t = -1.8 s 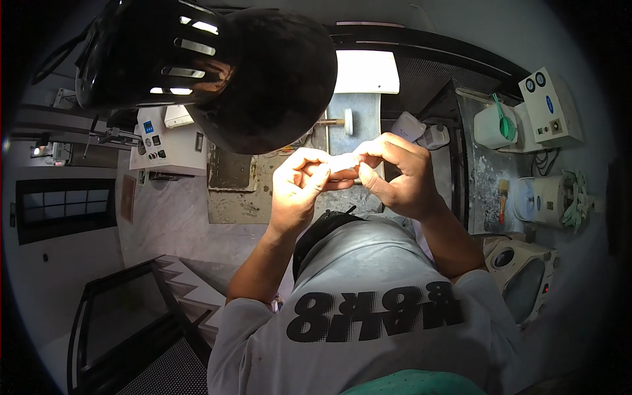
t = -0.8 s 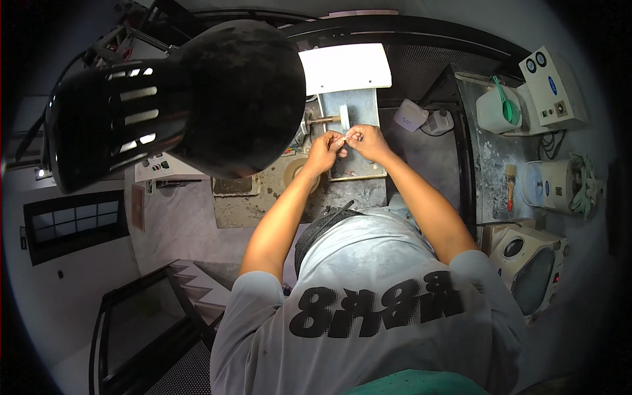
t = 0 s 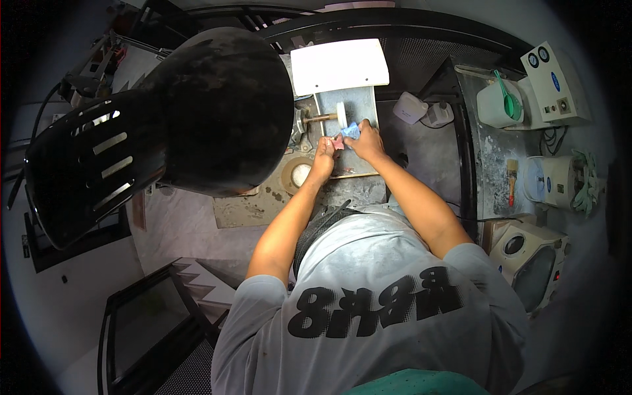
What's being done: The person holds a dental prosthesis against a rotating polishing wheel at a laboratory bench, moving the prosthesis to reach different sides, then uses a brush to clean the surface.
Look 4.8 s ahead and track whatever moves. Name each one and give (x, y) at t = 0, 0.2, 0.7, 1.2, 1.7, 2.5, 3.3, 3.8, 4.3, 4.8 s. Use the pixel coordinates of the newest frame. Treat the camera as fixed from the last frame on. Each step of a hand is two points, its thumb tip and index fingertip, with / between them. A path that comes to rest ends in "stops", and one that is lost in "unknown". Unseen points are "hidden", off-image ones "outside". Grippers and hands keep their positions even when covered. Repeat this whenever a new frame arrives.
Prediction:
left hand: (330, 139)/(337, 143) (331, 139)/(338, 143) (327, 136)/(333, 139) (324, 136)/(330, 140) (329, 134)/(333, 138) (342, 131)/(344, 134) (341, 130)/(344, 133) stops
right hand: (347, 140)/(361, 129) (346, 138)/(360, 129) (340, 137)/(358, 129) (340, 133)/(355, 138) (345, 134)/(360, 137) (351, 132)/(350, 135) stops

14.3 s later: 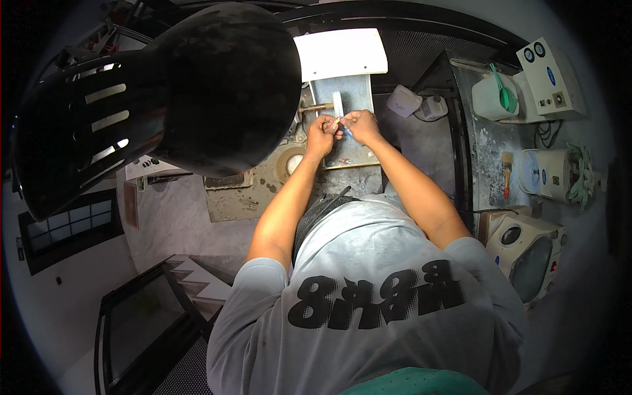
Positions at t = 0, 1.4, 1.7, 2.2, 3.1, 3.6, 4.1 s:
pink dental prosthesis: (339, 121) (339, 125) (313, 120) (301, 139) (304, 157) (295, 149) hidden
left hand: (336, 123)/(337, 121) (331, 121)/(334, 124) (309, 128)/(312, 121) (301, 152)/(300, 135) (308, 168)/(301, 152) (298, 161)/(292, 150) (297, 170)/(297, 169)
right hand: (342, 120)/(345, 122) (341, 122)/(344, 124) (325, 123)/(322, 123) (321, 138)/(316, 134) (322, 153)/(318, 148) (364, 370)/(338, 360) (351, 168)/(352, 163)

